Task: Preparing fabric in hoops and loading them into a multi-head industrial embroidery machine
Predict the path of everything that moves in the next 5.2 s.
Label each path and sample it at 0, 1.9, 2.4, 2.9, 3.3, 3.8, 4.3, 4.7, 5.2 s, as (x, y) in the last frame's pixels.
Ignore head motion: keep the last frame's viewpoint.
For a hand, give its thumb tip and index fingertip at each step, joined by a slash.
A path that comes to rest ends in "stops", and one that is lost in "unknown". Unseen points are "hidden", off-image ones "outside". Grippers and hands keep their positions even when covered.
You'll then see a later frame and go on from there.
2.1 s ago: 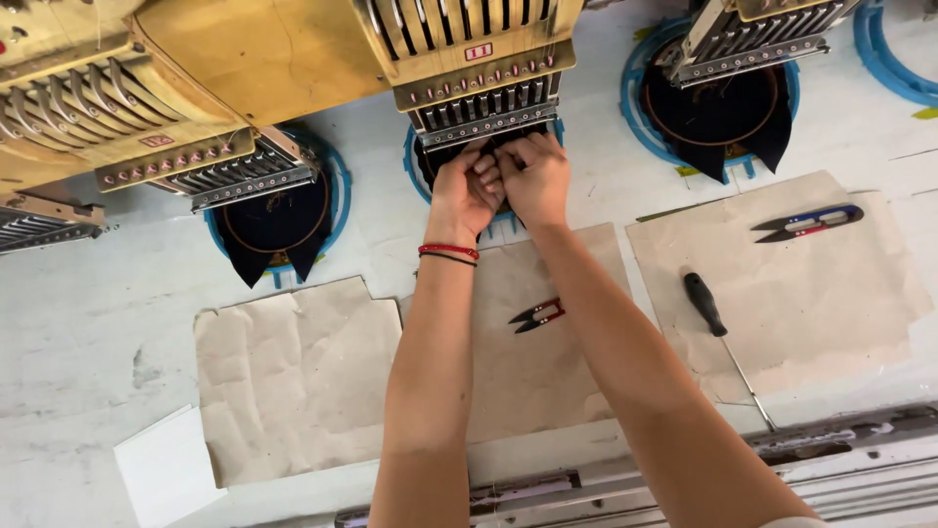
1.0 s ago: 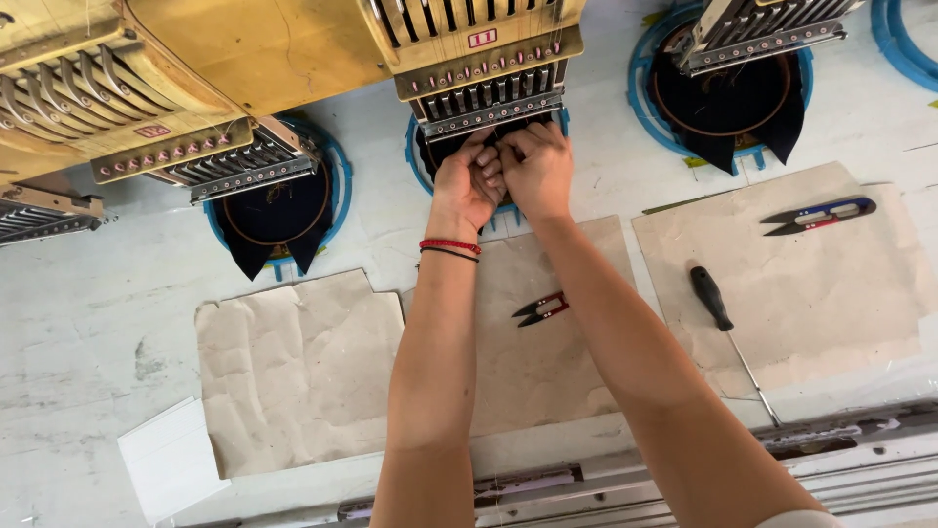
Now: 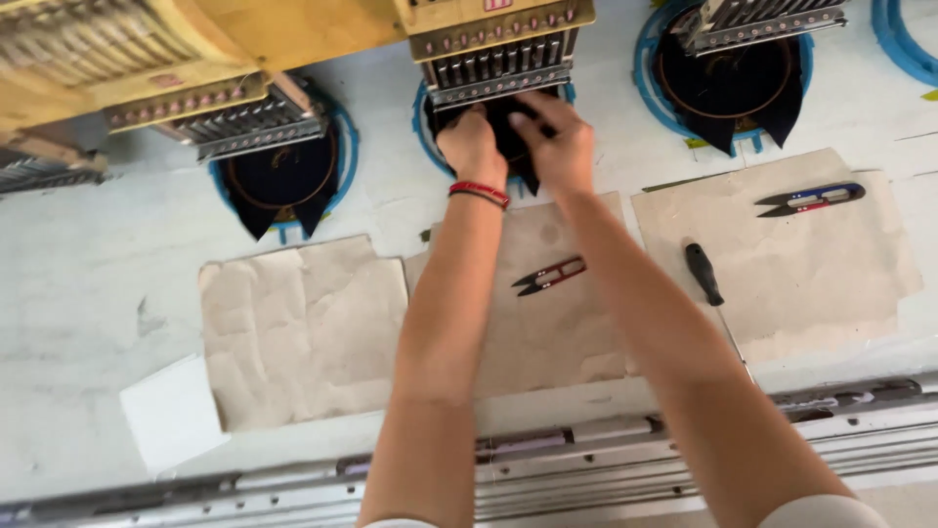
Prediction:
left hand: (484, 110)/(480, 96) outside unknown
right hand: (516, 118)/(520, 92) (550, 512)/(544, 505) outside outside outside outside outside unknown

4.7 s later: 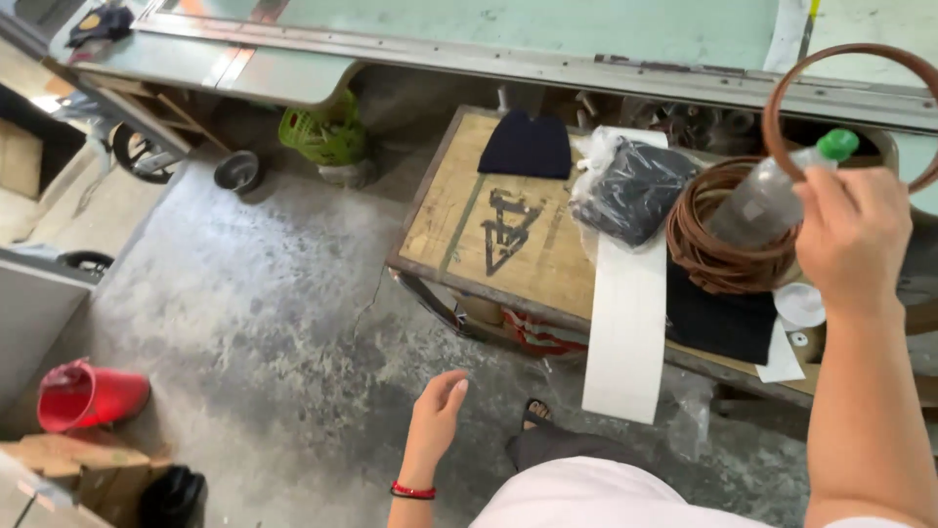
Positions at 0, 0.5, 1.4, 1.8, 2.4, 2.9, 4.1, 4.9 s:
brown outer hoop ring: (854, 120) (484, 273) (507, 202) stops
brown inner hoop ring: (854, 120) (486, 275) (508, 205) (509, 206) (582, 227) (609, 245) (606, 233) (606, 233)
navy notched fabric piece: (526, 145) (526, 145) (526, 145) (526, 145) (526, 145) (526, 145) (526, 145) (531, 111)
left hand: (465, 382)/(468, 369) (442, 263)/(451, 261) (478, 189)/(476, 180) (475, 216)/(470, 188) (501, 172)/(502, 152) (516, 176)/(521, 159) (551, 167)/(570, 157) (537, 141)/(538, 138)
right hand: (800, 176)/(803, 180) (507, 240)/(504, 249) (523, 221)/(528, 242) (535, 208)/(548, 194) (611, 226)/(624, 202) (625, 253)/(662, 239) (592, 240)/(603, 223) (566, 195)/(583, 163)

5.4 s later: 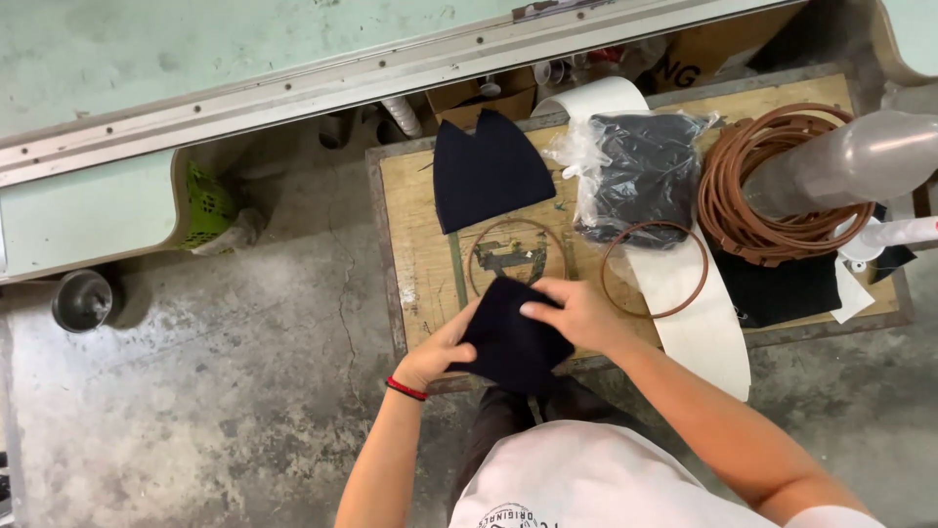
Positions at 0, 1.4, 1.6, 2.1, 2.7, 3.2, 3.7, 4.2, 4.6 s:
brown inner hoop ring: (654, 270) (650, 264) (575, 270) (512, 269) stops
navy notched fabric piece: (513, 336) (515, 282) stops
left hand: (492, 353)/(500, 288) (468, 284)/(456, 277) (466, 282)/(456, 278) (464, 286)/(455, 278) (502, 311)/(465, 260) (503, 311)/(465, 257) (501, 311)/(463, 259) (505, 318)/(469, 262) (502, 324)/(468, 269)
right hand: (524, 308)/(524, 300) (606, 308)/(617, 304) (566, 323)/(563, 322) (524, 316)/(518, 304) (545, 308)/(542, 266) (544, 303)/(542, 270) (543, 301)/(549, 269) (545, 304)/(551, 269) (545, 305)/(557, 279)

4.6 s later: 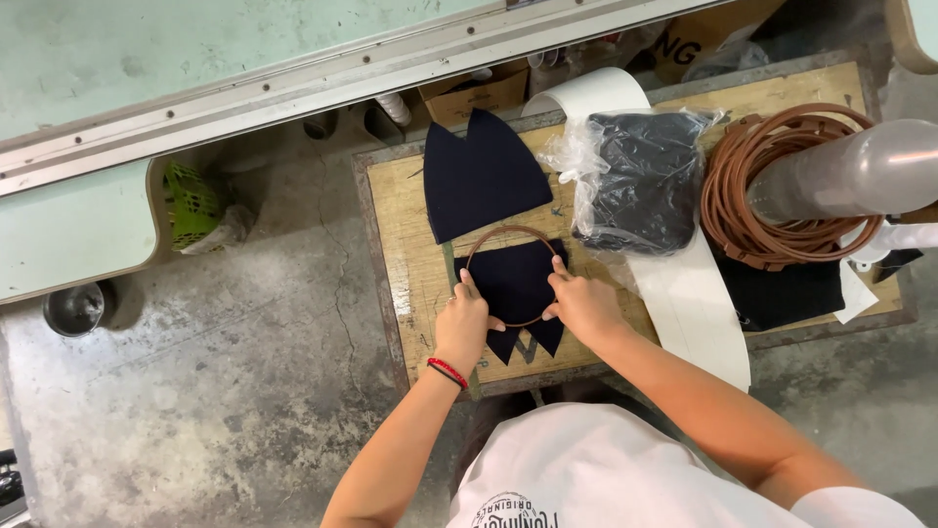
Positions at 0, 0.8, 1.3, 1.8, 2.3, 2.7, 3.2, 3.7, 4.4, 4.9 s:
brown outer hoop ring: (513, 276) (515, 281) (519, 284) (606, 342) (787, 493) outside outside outside outside outside
brown inner hoop ring: (513, 276) (516, 282) (521, 286) (615, 350) (793, 501) outside outside outside outside outside
navy notched fabric piece: (513, 292) (517, 295) (520, 299) (595, 346) (779, 491) outside outside outside outside outside
left hand: (502, 333)/(465, 277) (506, 328)/(465, 272) (475, 289)/(465, 262) (587, 293)/(591, 273) (815, 445)/(794, 433) outside outside outside outside outside
right hand: (544, 316)/(556, 289) (556, 294)/(554, 265) (558, 281)/(563, 244) (649, 339)/(646, 309) outside/(846, 517) outside outside outside outside outside

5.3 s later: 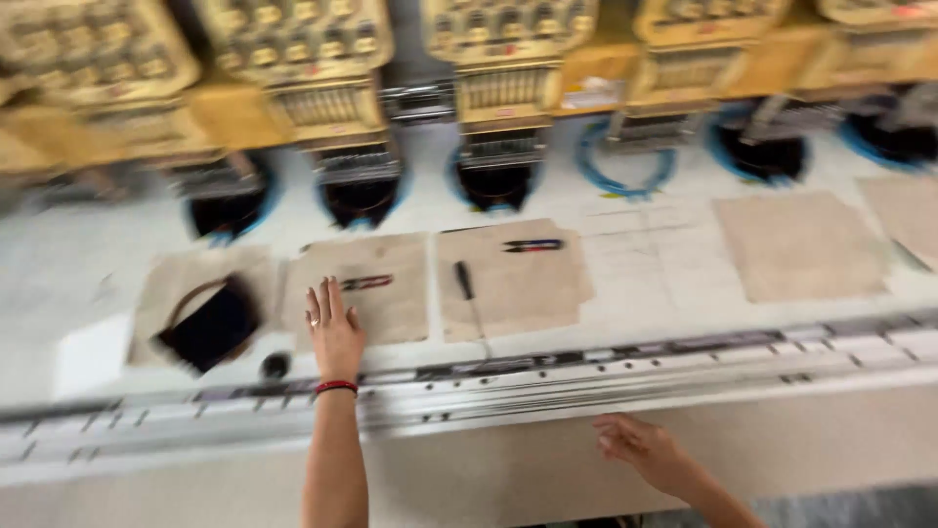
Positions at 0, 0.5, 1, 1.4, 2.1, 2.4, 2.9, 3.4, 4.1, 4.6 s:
red thread snips: (366, 282) (414, 278) outside outside outside outside outside outside stops
left hand: (350, 311)/(331, 279) (426, 278)/(432, 267) outside (804, 199)/(810, 194) (750, 148)/(754, 149) (756, 151)/(751, 148) (757, 148)/(765, 147) (882, 254)/(883, 257) outside (842, 122)/(813, 117)
right hand: (605, 439)/(594, 426) (737, 477)/(715, 471) outside outside outside outside outside outside outside outside

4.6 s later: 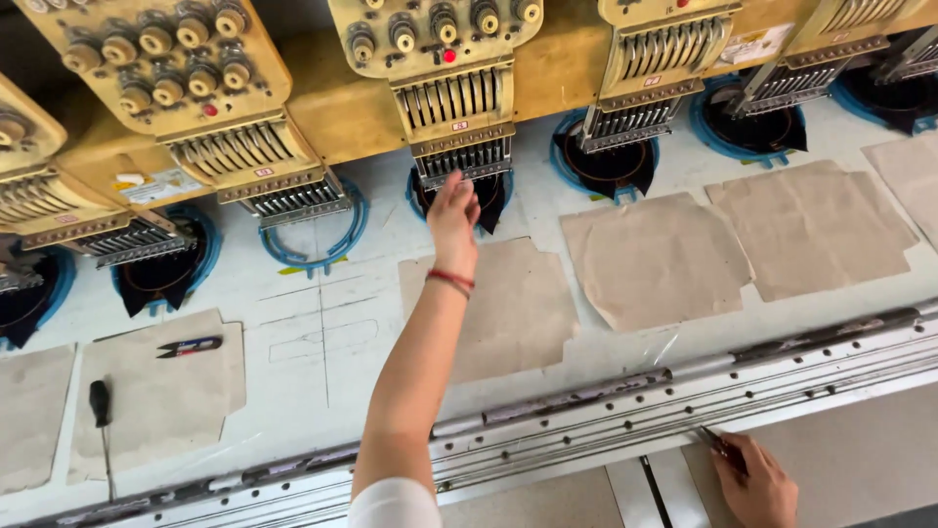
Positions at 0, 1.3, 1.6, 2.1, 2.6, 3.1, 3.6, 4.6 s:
red thread snips: (724, 450) (523, 305) (544, 256) (513, 303) (532, 306) (522, 302) (531, 304) (531, 304)
pale embroidery thread: hidden (473, 234) (470, 237) (479, 230) (479, 232) (478, 228) (475, 191) (469, 190)
left hand: (469, 184)/(458, 174) (483, 283)/(484, 281) (480, 288)/(481, 286) (489, 262)/(487, 256) (495, 279)/(492, 275) (495, 279)/(494, 276) (472, 209)/(479, 200) (474, 205)/(478, 210)
right hand: (715, 454)/(723, 438) (514, 303)/(510, 299) (531, 253)/(524, 267) (502, 302)/(503, 305) (521, 307)/(519, 296) (513, 298)/(510, 280) (483, 175)/(483, 178) (489, 174)/(496, 183)

